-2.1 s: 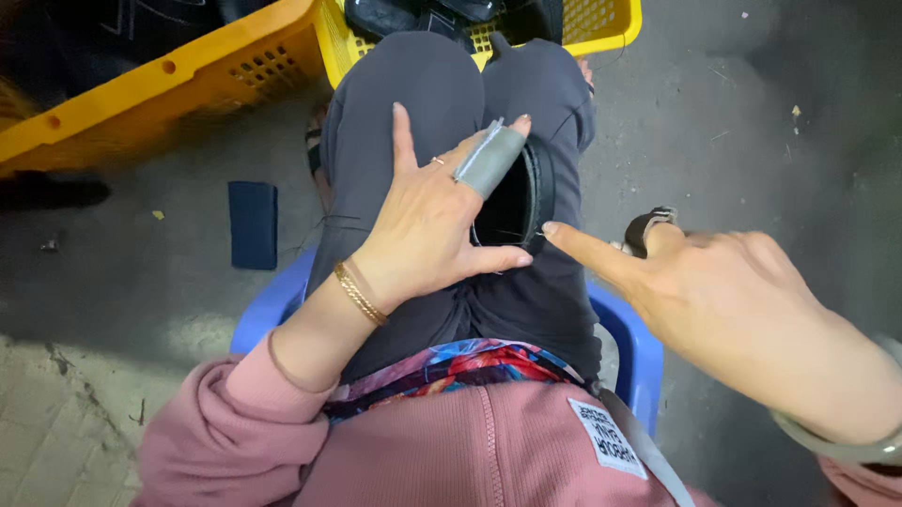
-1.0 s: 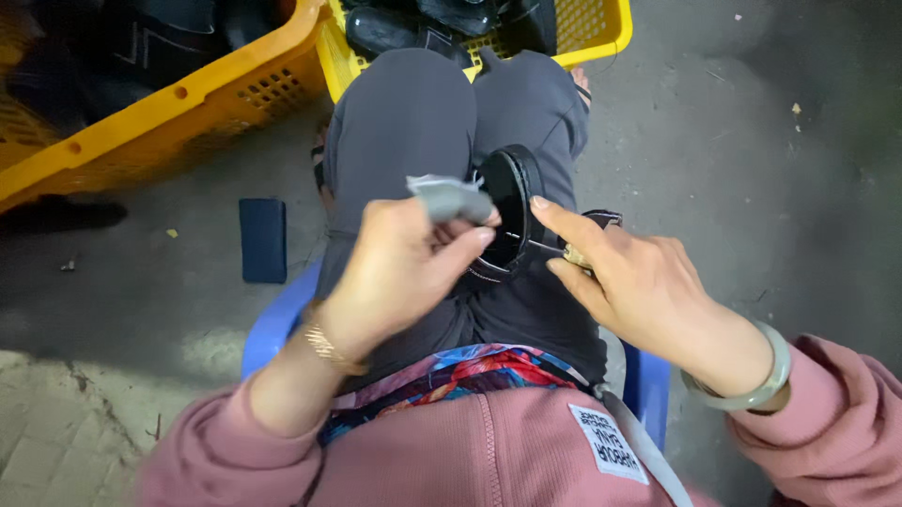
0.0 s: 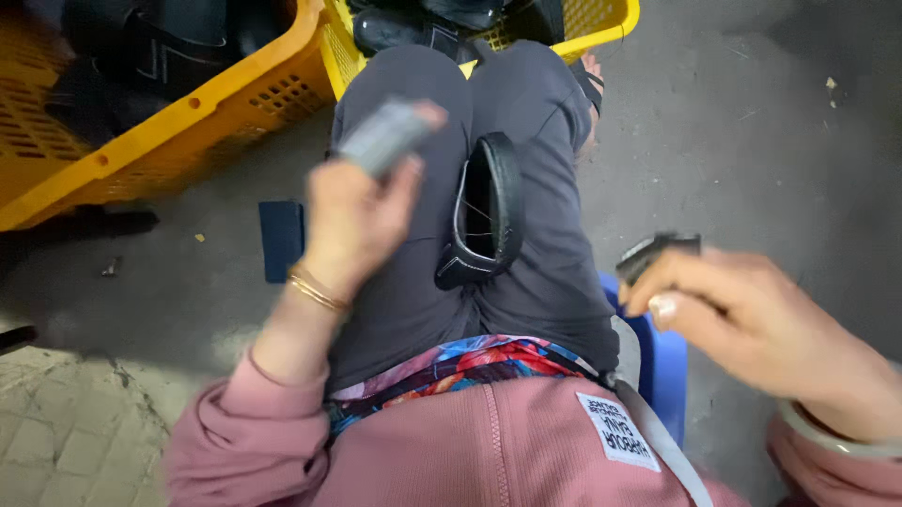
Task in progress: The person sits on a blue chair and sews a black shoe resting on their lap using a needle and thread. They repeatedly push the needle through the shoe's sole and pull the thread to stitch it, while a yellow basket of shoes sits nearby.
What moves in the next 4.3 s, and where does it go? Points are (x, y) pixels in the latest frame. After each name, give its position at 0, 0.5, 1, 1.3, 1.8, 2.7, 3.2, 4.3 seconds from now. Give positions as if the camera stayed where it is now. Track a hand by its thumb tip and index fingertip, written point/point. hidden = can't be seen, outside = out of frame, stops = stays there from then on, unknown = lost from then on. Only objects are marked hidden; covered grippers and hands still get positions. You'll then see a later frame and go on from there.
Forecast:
black slide sandal: (485, 211) (485, 211) (485, 211) (485, 211) (485, 211) (497, 214) (480, 222) (505, 201)
wooden-handled sewing awl: hidden hidden hidden (593, 245) (694, 229) (597, 237) hidden hidden
thin black thread: (476, 225) (412, 195) hidden hidden hidden hidden hidden (596, 179)
left hand: (418, 167)/(435, 126) (524, 331)/(514, 295) (414, 304)/(389, 314) (363, 27)/(402, 29) (240, 66)/(266, 124) (514, 278)/(483, 211) (415, 301)/(397, 312) (525, 266)/(503, 130)
right hand: (665, 307)/(634, 315) (553, 284)/(509, 279) unknown

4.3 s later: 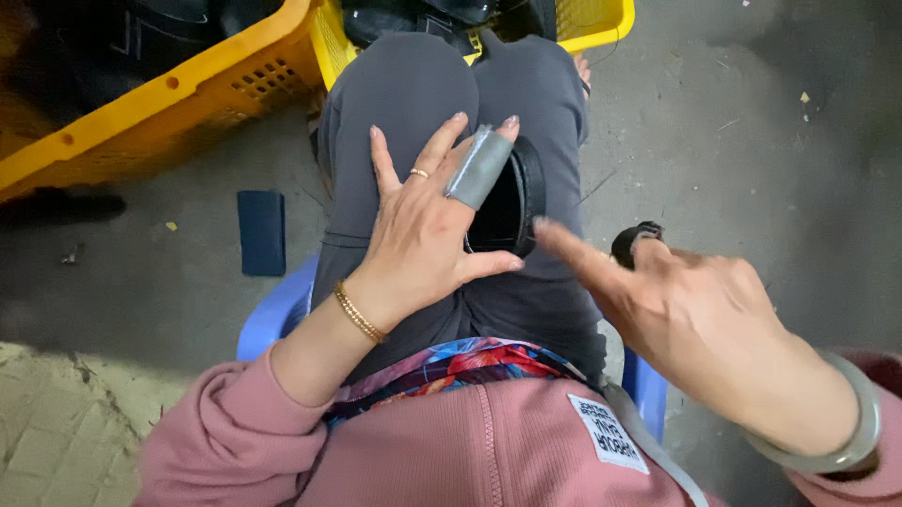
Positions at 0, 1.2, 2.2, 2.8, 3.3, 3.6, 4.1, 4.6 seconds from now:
wooden-handled sewing awl: hidden (561, 252) (742, 307) (603, 282) (814, 240) (738, 253) (625, 274) (656, 238)
thin black thread: (599, 183) hidden (612, 265) (502, 228) (621, 213) (622, 208) (479, 202) (422, 202)
left hand: (522, 267)/(509, 128) (491, 270)/(484, 245) (514, 244)/(543, 212) (490, 255)/(466, 212) (448, 254)/(456, 169) (409, 297)/(438, 299) outside (387, 210)/(372, 197)
right hand: (607, 278)/(546, 231) (555, 269)/(541, 204) (733, 323)/(684, 267) (559, 265)/(557, 271) (697, 239)/(703, 170) (685, 210)/(683, 154) (612, 257)/(637, 275) (639, 266)/(627, 222)

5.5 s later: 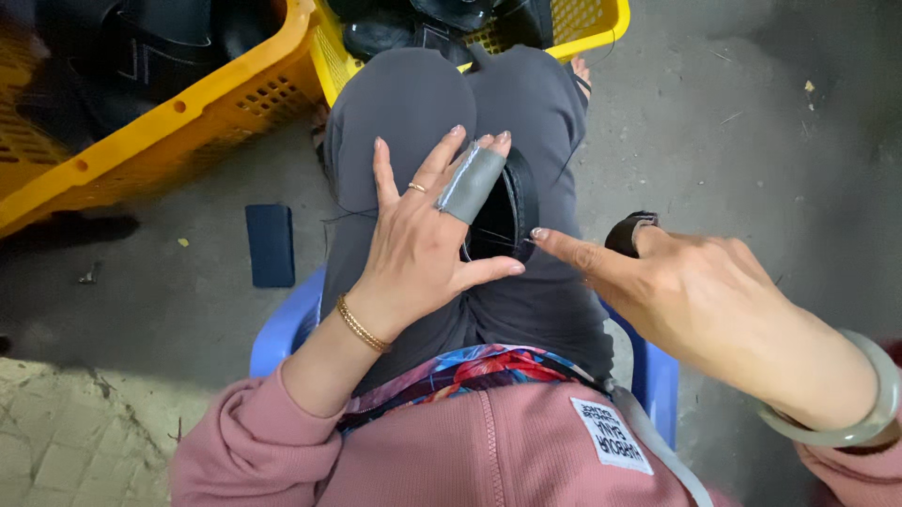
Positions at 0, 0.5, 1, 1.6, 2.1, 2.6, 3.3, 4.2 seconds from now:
wooden-handled sewing awl: (581, 268) (580, 265) (579, 262) (646, 284) (707, 304) (591, 272) hidden (672, 235)
thin black thread: (345, 215) (345, 215) (345, 215) (382, 213) (591, 261) (535, 256) (592, 221) (582, 223)
left hand: (524, 268)/(499, 145) (531, 267)/(519, 142) (503, 261)/(485, 189) (501, 260)/(500, 197) (512, 231)/(538, 196) (489, 240)/(462, 218) (466, 273)/(460, 256) (282, 1)/outside
right hand: (605, 283)/(551, 237) (604, 262)/(528, 216) (559, 270)/(537, 210) (574, 265)/(546, 222) (705, 329)/(678, 275) (552, 267)/(554, 271) (833, 130)/(877, 63) (725, 197)/(668, 230)

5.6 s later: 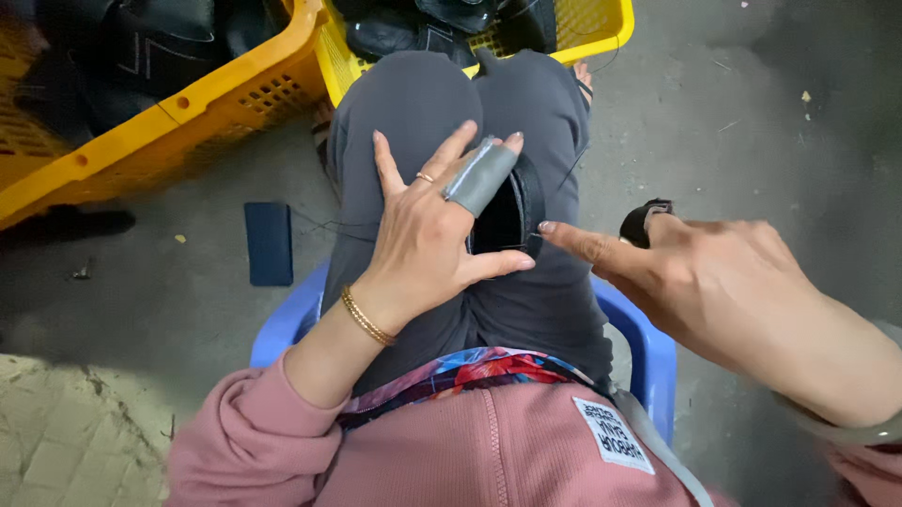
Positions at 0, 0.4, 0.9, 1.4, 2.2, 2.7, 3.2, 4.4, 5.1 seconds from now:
black slide sandal: (507, 208) (518, 207) (522, 210) (534, 213) (560, 193) (560, 193) (560, 193) (530, 229) (503, 220)
wooden-handled sewing awl: (589, 256) (580, 252) (570, 248) (598, 250) (648, 254) (630, 302) (616, 243) (617, 246) (652, 288)
thin black thread: (324, 225) (324, 225) (381, 228) (510, 240) (503, 224) (428, 160) hidden hidden hidden
left hand: (534, 265)/(514, 142) (540, 254)/(535, 147) (521, 333)/(510, 335) (511, 250)/(515, 191) (408, 179)/(400, 159) (557, 300)/(567, 288) (468, 159)/(496, 152) (546, 287)/(517, 160) (422, 305)/(459, 310)
right hand: (613, 278)/(557, 228) (574, 256)/(528, 201) (578, 257)/(551, 206) (598, 276)/(544, 209) (611, 271)/(615, 244) (578, 313)/(554, 239) (568, 254)/(564, 184) (577, 231)/(552, 194) (609, 298)/(598, 270)

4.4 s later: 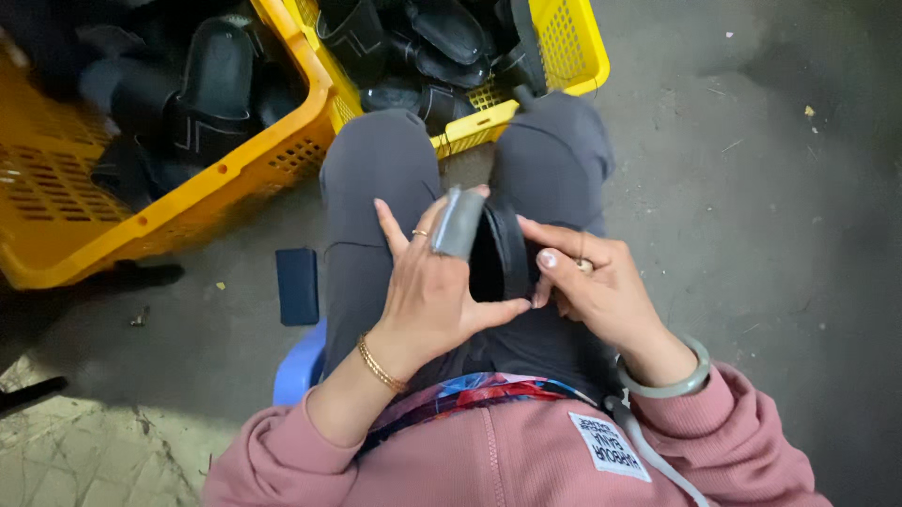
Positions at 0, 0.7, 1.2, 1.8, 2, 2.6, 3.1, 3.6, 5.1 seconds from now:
wooden-handled sewing awl: (582, 265) (616, 301) (565, 305) (556, 292) (553, 287) (545, 276) (599, 306) (659, 339) (581, 294)
thin black thread: hidden hidden (408, 280) (354, 277) (354, 277) (371, 285) (496, 273) (561, 290) (538, 253)
left hand: (526, 307)/(484, 196) (414, 327)/(446, 330) (352, 255)/(360, 211) (514, 292)/(491, 198) (515, 285)/(494, 194) (489, 374)/(497, 344) (479, 285)/(486, 232) (479, 261)/(512, 240) (501, 257)/(517, 243)
right hand: (543, 253)/(522, 222) (578, 312)/(567, 287) (580, 312)/(532, 270) (576, 306)/(526, 255) (565, 294)/(511, 244) (551, 289)/(525, 241) (572, 306)/(527, 250) (674, 357)/(644, 318) (561, 250)/(559, 263)

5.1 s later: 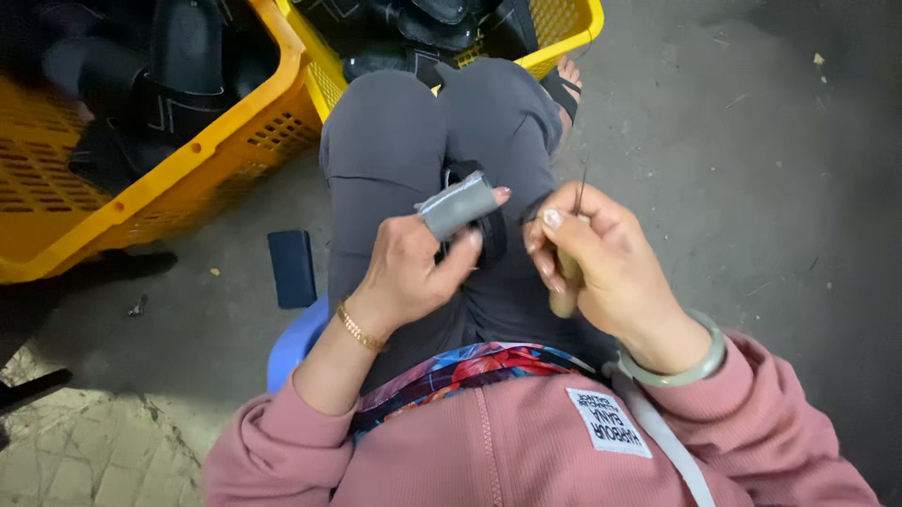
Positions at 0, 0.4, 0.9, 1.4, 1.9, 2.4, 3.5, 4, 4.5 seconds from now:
wooden-handled sewing awl: (569, 261) (680, 244) (581, 237) (573, 255) (569, 276) (592, 225) (559, 256) (551, 246) (543, 235)
thin black thread: (524, 220) (559, 199) (502, 217) (462, 231) (450, 228) (298, 230) stops
left hand: (483, 225)/(499, 209) (442, 234)/(451, 177) (388, 175)/(424, 160) (237, 99)/(281, 101) (238, 96)/(287, 115) (221, 209)/(240, 174) (498, 254)/(470, 157) (510, 252)/(490, 154) (486, 263)/(453, 182)
right hand: (547, 215)/(546, 229) (637, 227)/(624, 175) (539, 248)/(519, 194) (527, 270)/(512, 237) (569, 213)/(569, 259) (596, 242)/(556, 207) (573, 271)/(524, 228) (575, 245)/(507, 208) (534, 249)/(503, 194)

